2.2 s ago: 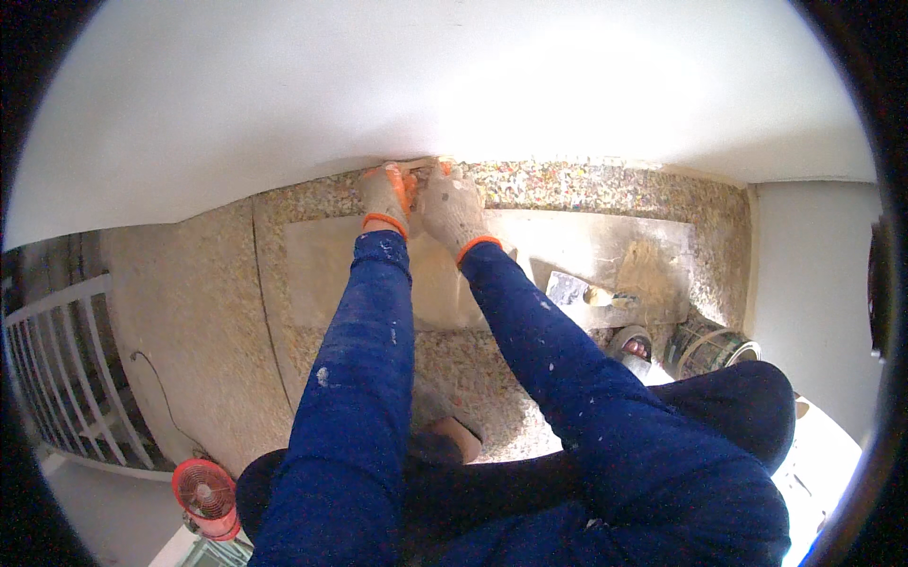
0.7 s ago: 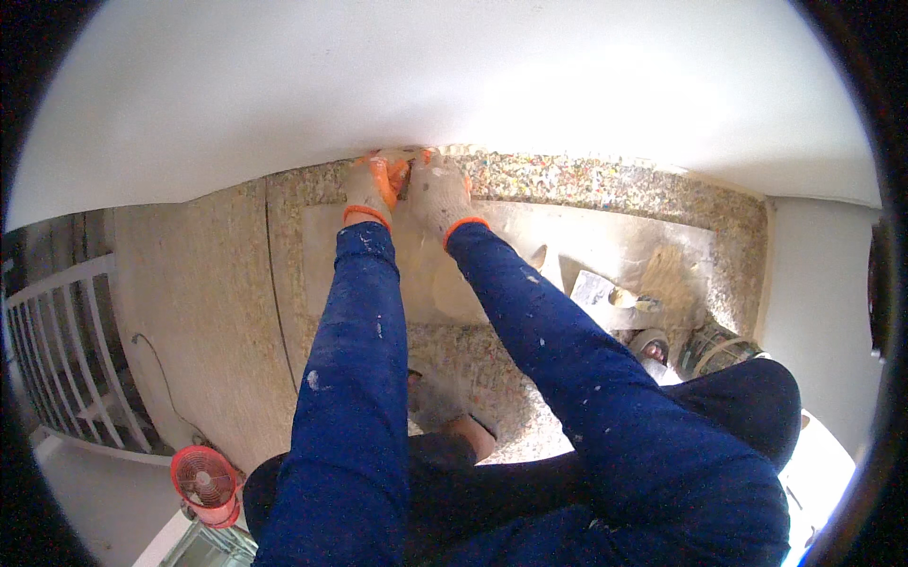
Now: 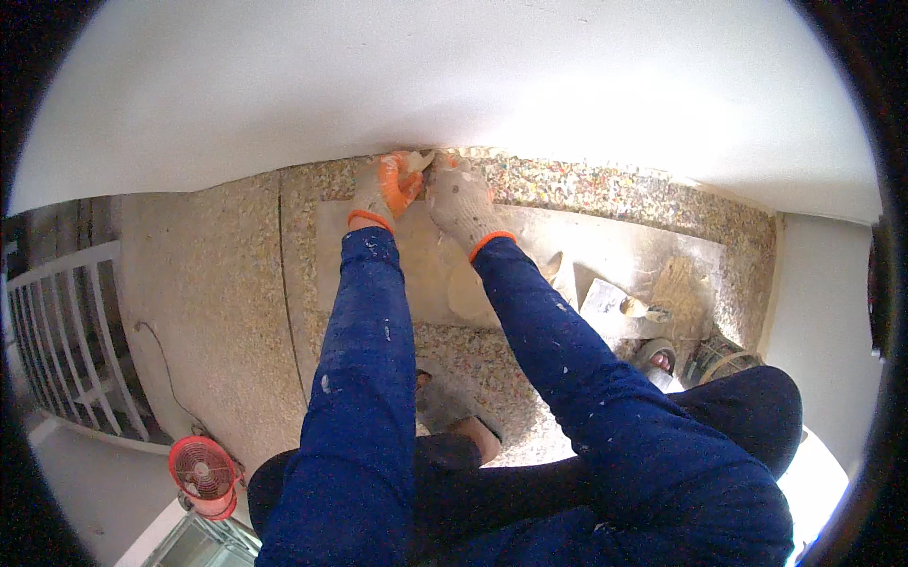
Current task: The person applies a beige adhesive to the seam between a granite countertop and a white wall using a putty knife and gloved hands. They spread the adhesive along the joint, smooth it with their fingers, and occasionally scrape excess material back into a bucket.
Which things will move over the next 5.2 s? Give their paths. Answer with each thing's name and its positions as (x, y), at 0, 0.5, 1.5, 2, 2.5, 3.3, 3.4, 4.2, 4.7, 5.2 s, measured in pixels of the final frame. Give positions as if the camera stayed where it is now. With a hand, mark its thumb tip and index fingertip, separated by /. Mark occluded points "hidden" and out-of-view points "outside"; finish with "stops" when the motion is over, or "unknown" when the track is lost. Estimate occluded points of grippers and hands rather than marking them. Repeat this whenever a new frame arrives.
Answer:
left hand: (397, 160)/(404, 155) (406, 167)/(407, 156) (402, 156)/(406, 155) (395, 160)/(395, 157) (378, 164)/(381, 163) (388, 162)/(377, 161) stops
right hand: (433, 191)/(448, 167) (434, 192)/(442, 159) (431, 190)/(442, 161) (416, 193)/(436, 163) (617, 194)/(637, 192) (591, 183)/(620, 175) (624, 179)/(654, 181) (594, 181)/(629, 174) (597, 181)/(629, 176) (617, 189)/(642, 184)

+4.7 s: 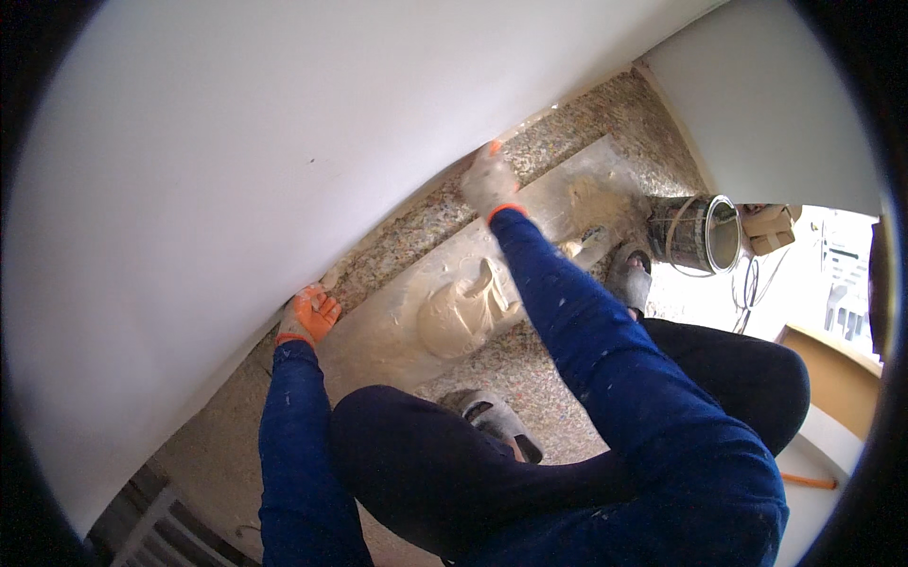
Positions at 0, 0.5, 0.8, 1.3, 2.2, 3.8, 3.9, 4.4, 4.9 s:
right hand: (470, 175)/(492, 148) (489, 170)/(506, 147) (421, 229)/(432, 196) (429, 230)/(434, 200) (472, 194)/(479, 157) (468, 183)/(493, 153) (477, 175)/(501, 146) (403, 230)/(415, 194) (403, 221)/(426, 185)

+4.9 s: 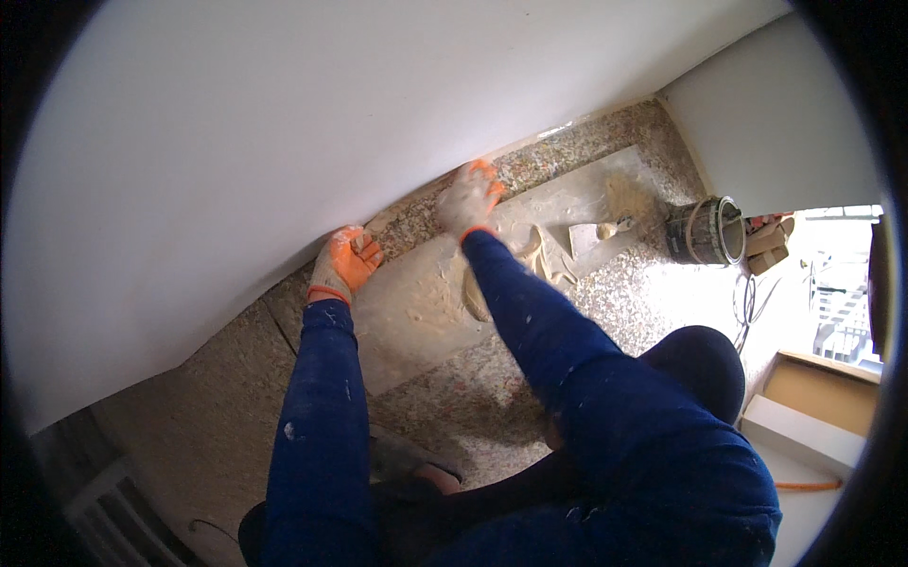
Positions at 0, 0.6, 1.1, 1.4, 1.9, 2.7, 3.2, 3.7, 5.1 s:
beige putty strip: (376, 223) (377, 224) (375, 225) (373, 225) (358, 231) (338, 244) (338, 245) (331, 251) (323, 258)
left hand: (359, 227)/(356, 233) (353, 233)/(355, 234) (348, 236)/(343, 240) (342, 240)/(344, 237) (337, 244)/(343, 240) (321, 248)/(325, 246) (312, 253)/(315, 250) (302, 260)/(308, 260) (303, 261)/(309, 261)
right hand: (452, 192)/(480, 162) (407, 221)/(432, 187) (407, 219)/(427, 187) (390, 241)/(405, 210) (371, 259)/(380, 232) (348, 270)/(350, 238) (356, 258)/(364, 229) (343, 268)/(360, 226) (331, 276)/(347, 242)

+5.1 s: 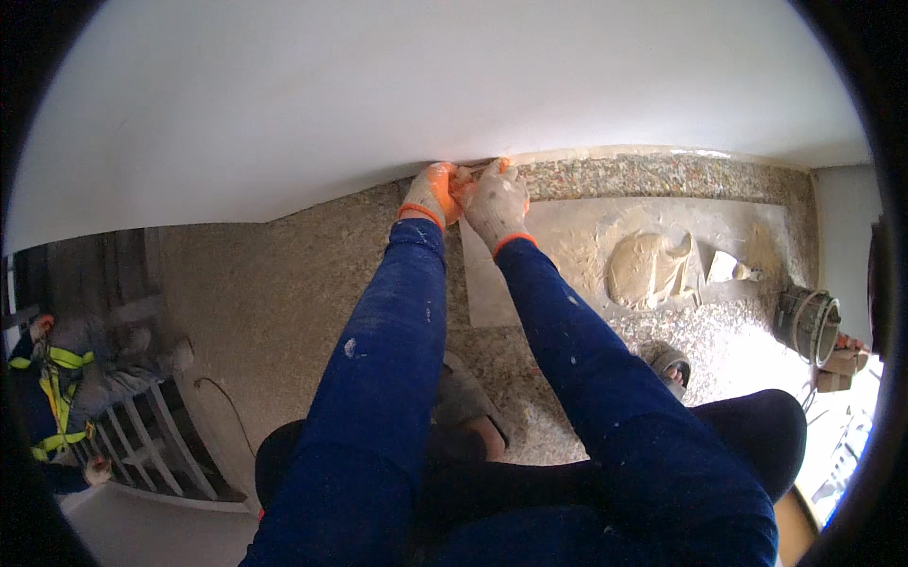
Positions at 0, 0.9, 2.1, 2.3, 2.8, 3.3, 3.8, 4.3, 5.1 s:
beige putty strip: (474, 170) (472, 169) (483, 163) (485, 160) (497, 162) (477, 164) (465, 163) (479, 158) (479, 158)
left hand: (449, 166)/(455, 169) (443, 167)/(450, 171) (471, 165)/(465, 158) (473, 159)/(465, 151) (455, 181)/(445, 181) (450, 180)/(433, 193) (451, 174)/(436, 182) (360, 204)/(351, 221) (276, 243)/(265, 238)
right hand: (478, 190)/(506, 165) (493, 191)/(517, 173) (504, 177)/(505, 171) (506, 171)/(508, 164) (523, 181)/(526, 178) (493, 185)/(500, 182) (484, 173)/(500, 176) (551, 160)/(592, 151) (433, 188)/(479, 164)

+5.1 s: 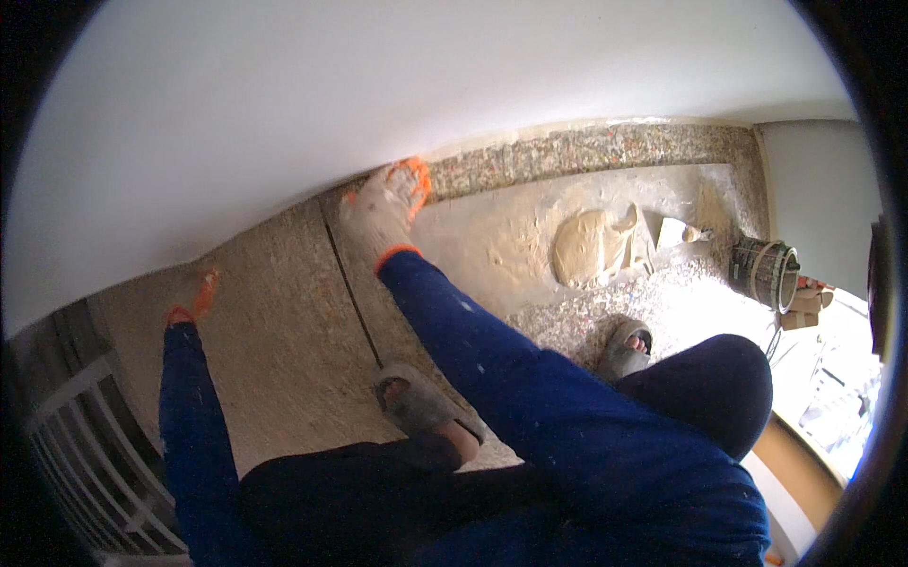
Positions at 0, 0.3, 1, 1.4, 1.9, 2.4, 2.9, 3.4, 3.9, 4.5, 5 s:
left hand: (209, 279)/(198, 274) (241, 281)/(222, 270) (252, 275)/(225, 276) (251, 277)/(223, 278) (245, 274)/(222, 282) (251, 276)/(225, 280) stops
right hand: (357, 195)/(402, 162) (465, 156)/(512, 137) (355, 206)/(396, 181) (361, 199)/(405, 174) (331, 213)/(375, 196) (314, 206)/(359, 188) (306, 209)/(352, 193) (300, 241)/(338, 203) (324, 233)/(367, 193) (314, 225)/(358, 194) (334, 214)/(371, 187)

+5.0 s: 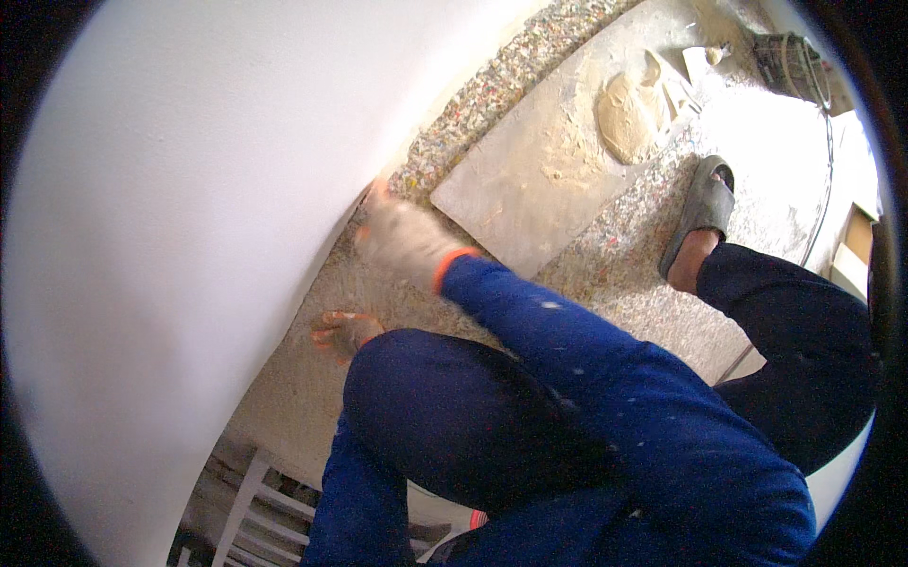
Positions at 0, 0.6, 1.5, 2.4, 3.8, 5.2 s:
left hand: (342, 315)/(317, 332) (343, 315)/(317, 328) (339, 313)/(315, 329) (346, 317)/(318, 331) (351, 317)/(322, 321) (307, 339)/(283, 327)
right hand: (376, 225)/(391, 177) (387, 220)/(389, 172) (501, 68)/(524, 33) (376, 220)/(392, 172) (371, 255)/(372, 201) (774, 79)/(779, 71)

